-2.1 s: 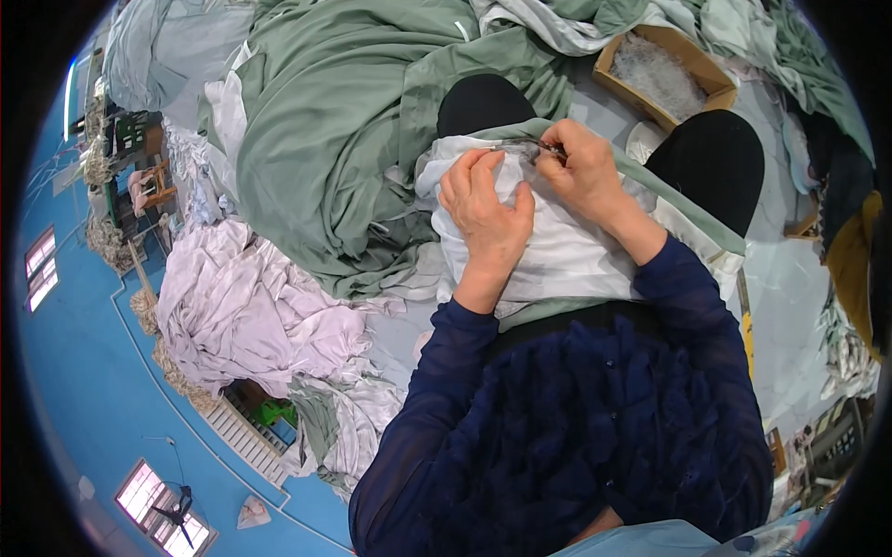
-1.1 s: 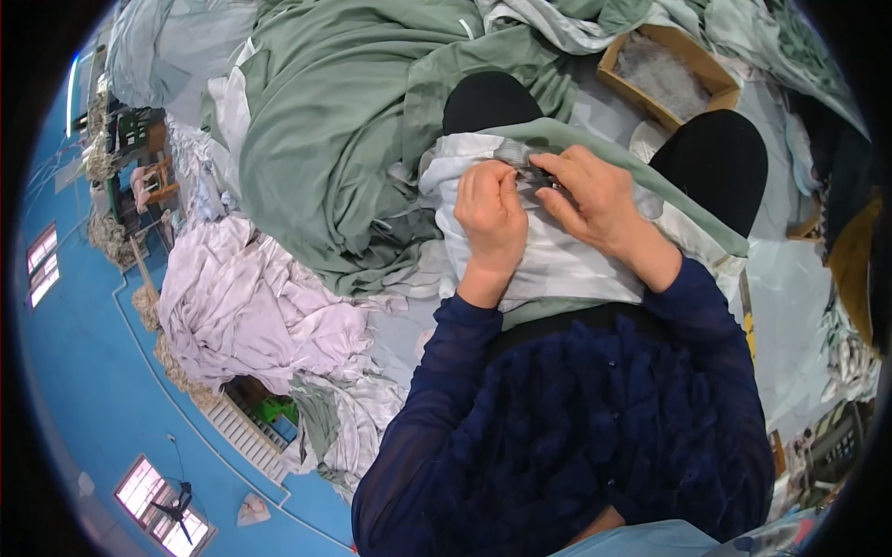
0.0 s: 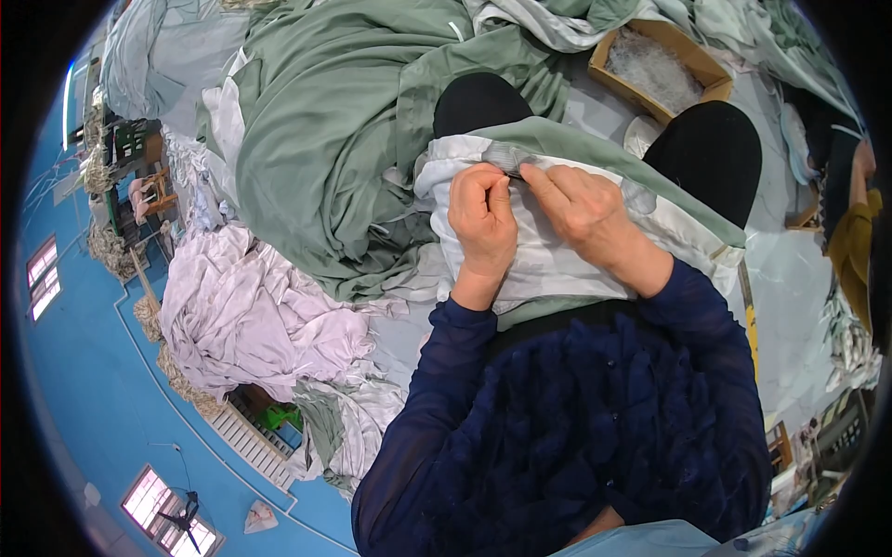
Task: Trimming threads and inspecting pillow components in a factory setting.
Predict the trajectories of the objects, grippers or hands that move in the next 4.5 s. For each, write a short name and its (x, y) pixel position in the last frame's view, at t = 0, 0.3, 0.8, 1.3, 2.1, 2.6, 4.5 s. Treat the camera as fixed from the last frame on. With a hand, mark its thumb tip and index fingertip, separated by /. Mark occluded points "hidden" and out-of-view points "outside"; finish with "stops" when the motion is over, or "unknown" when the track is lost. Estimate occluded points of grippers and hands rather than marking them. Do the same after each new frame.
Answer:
black thread snips: (519, 175) (516, 174) (517, 175) (517, 177) (519, 176) (537, 209) (761, 294)
green and white fabric cover: (551, 237) (551, 237) (551, 238) (550, 236) (546, 240) (614, 205) (606, 280)
left hand: (504, 179)/(499, 182) (505, 179)/(499, 182) (505, 178)/(500, 183) (505, 178)/(500, 183) (505, 179)/(500, 182) (524, 203)/(532, 198) (482, 239)/(467, 226)
right hand: (553, 199)/(532, 167) (552, 198)/(531, 167) (552, 199)/(530, 168) (553, 202)/(531, 168) (550, 195)/(533, 165) (537, 223)/(534, 197) (746, 289)/(745, 291)

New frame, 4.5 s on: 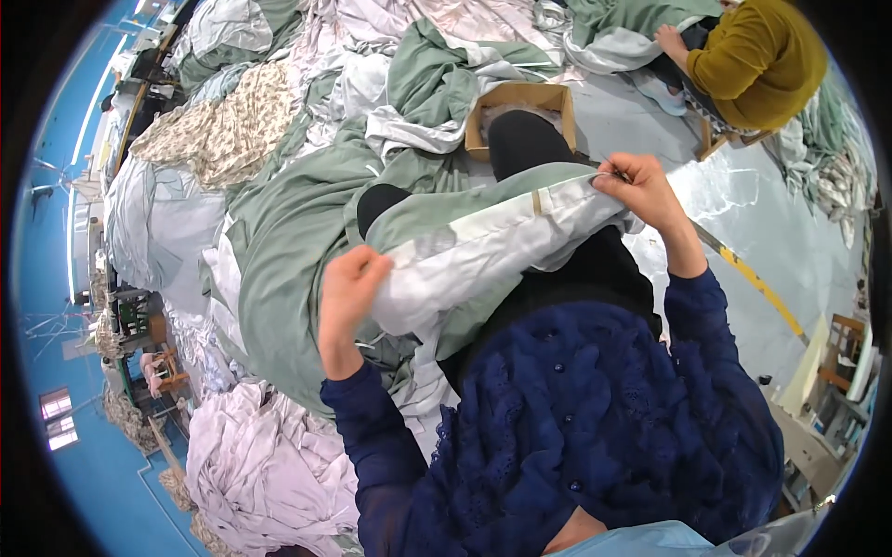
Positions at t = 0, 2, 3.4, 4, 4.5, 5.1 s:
black thread snips: (617, 174) (578, 215) (562, 209) (556, 213) (597, 181) (616, 191)
green and white fabric cover: (481, 244) (452, 249) (455, 252) (484, 250) (484, 244) (498, 226)
left hand: (391, 259)/(383, 259) (564, 228)/(566, 206) unknown
right hand: (602, 181)/(607, 185) (560, 213)/(562, 206) (573, 220)/(568, 206) (564, 221)/(560, 203) (592, 189)/(591, 171) (611, 193)/(613, 179)

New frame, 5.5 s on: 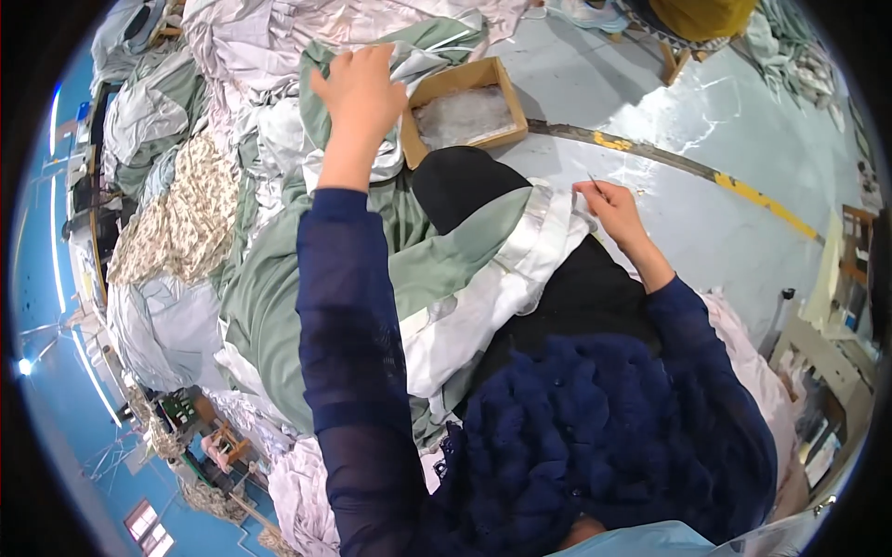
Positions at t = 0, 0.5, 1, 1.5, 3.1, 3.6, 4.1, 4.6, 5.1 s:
black thread snips: (599, 191) (576, 179) (553, 197) (508, 276) (351, 371) hidden hidden hidden hidden
green and white fabric cover: (474, 278) (435, 288) (457, 318) (435, 354) hidden (339, 392) (438, 267) (468, 264) (427, 299)
left hand: (398, 76)/(389, 55) (554, 197)/(533, 181) (452, 301)/(453, 273) (409, 405)/(397, 389) unknown
right hand: (579, 189)/(575, 189) (560, 193)/(560, 196) (537, 228)/(527, 204) (503, 295)/(497, 280) (348, 397)/(332, 379) (144, 333)/(122, 303) outside outside outside

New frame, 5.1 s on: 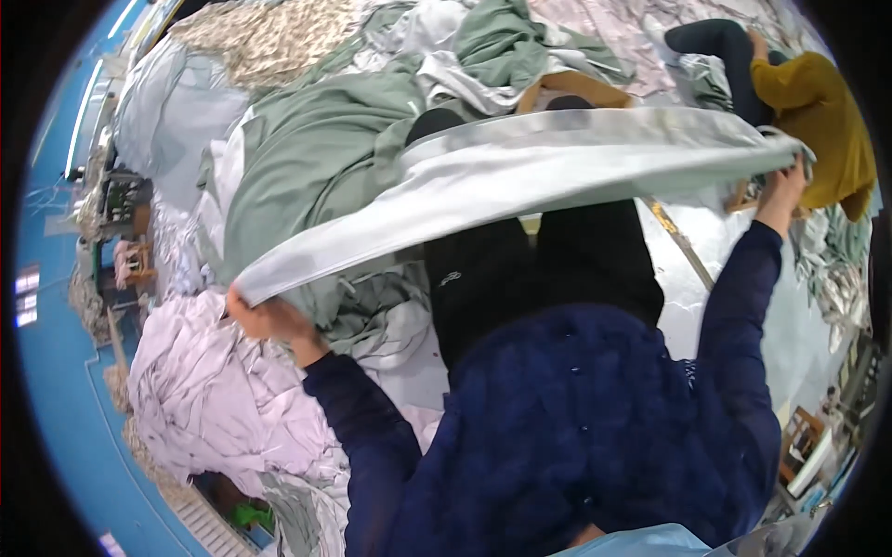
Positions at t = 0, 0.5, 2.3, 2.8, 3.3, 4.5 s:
black thread snips: hidden hidden hidden hidden (693, 231) (707, 190)
green and white fabric cover: (530, 167) (486, 198) (397, 39) (484, 105) (516, 168) (526, 171)
left hand: (251, 285)/(243, 282) (303, 273)/(300, 275) unknown
right hand: (795, 152)/(787, 146) (769, 183)/(776, 174) unknown

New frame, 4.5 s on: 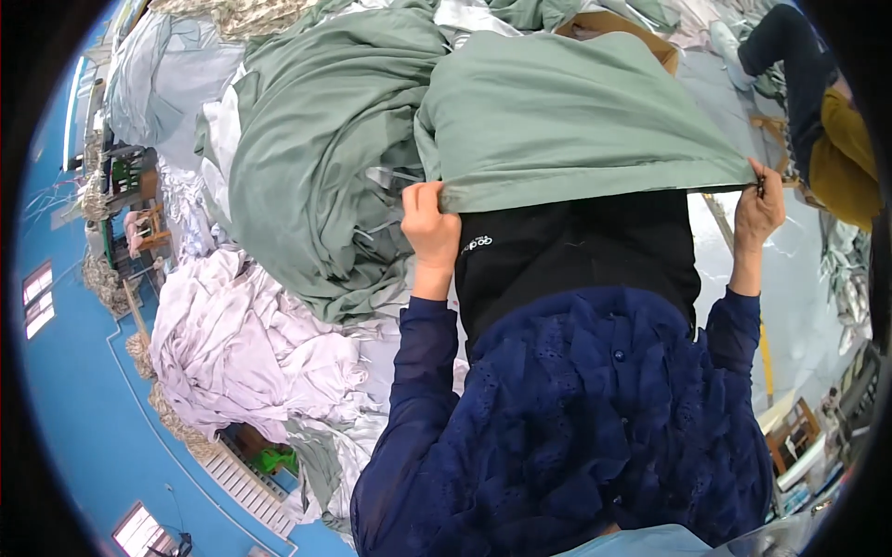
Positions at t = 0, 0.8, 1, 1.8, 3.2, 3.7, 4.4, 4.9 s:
black thread snips: (761, 184) hidden hidden (644, 195) hidden hidden (626, 118) (868, 319)
green and white fabric cover: (564, 132) (560, 127) (576, 140) (556, 114) (560, 105) (541, 96) (554, 91) (544, 63)
left hand: (434, 201)/(437, 187) (317, 172)/(297, 169) (343, 188)/(334, 167) (387, 131)/(396, 116) (418, 103)/(419, 104) (434, 82)/(438, 83) (470, 95)/(472, 81) (270, 89)/(262, 62)
right hand: (759, 183)/(752, 159) (860, 244)/(862, 234) (852, 257)/(852, 257) (655, 196)/(646, 171) (690, 135)/(692, 142) (632, 92)/(627, 80) (586, 146)/(603, 150) (858, 329)/(844, 314)

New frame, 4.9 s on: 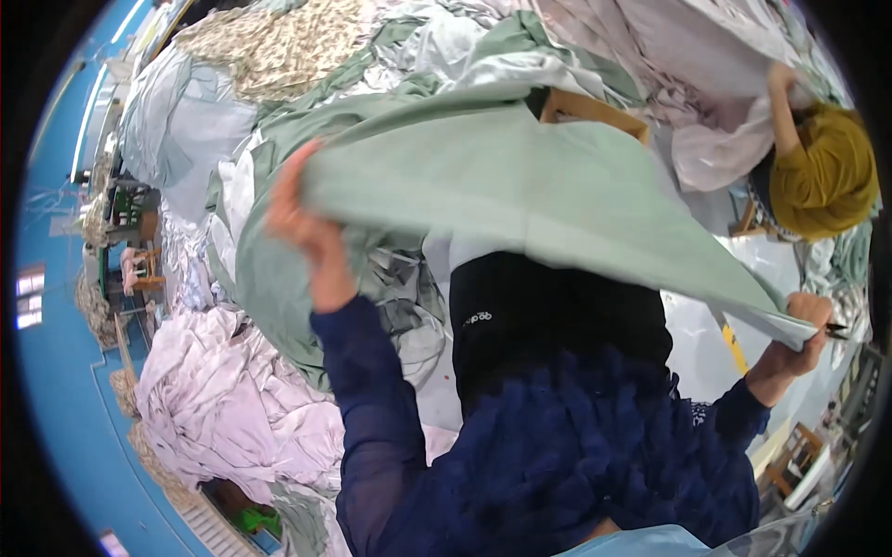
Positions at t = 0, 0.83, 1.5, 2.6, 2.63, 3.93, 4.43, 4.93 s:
black thread snips: (831, 330) (716, 206) (555, 207) (581, 200) (583, 197) (597, 217) (570, 203) (636, 175)
green and white fabric cover: (530, 188) (545, 205) (547, 193) (543, 194) (543, 194) (551, 195) (546, 194) hidden
left hand: (309, 179)/(302, 152) (415, 215)/(415, 230) (524, 212)/(518, 195) (531, 228)/(532, 226) (531, 227)/(531, 226) (532, 216)/(534, 215) (535, 217)/(535, 219) unknown
right hand: (820, 342)/(807, 335) (701, 205)/(699, 209) (549, 213)/(548, 194) (559, 212)/(561, 216) (560, 210)/(562, 215) (583, 231)/(584, 225) (546, 208)/(551, 201) (622, 159)/(630, 161)

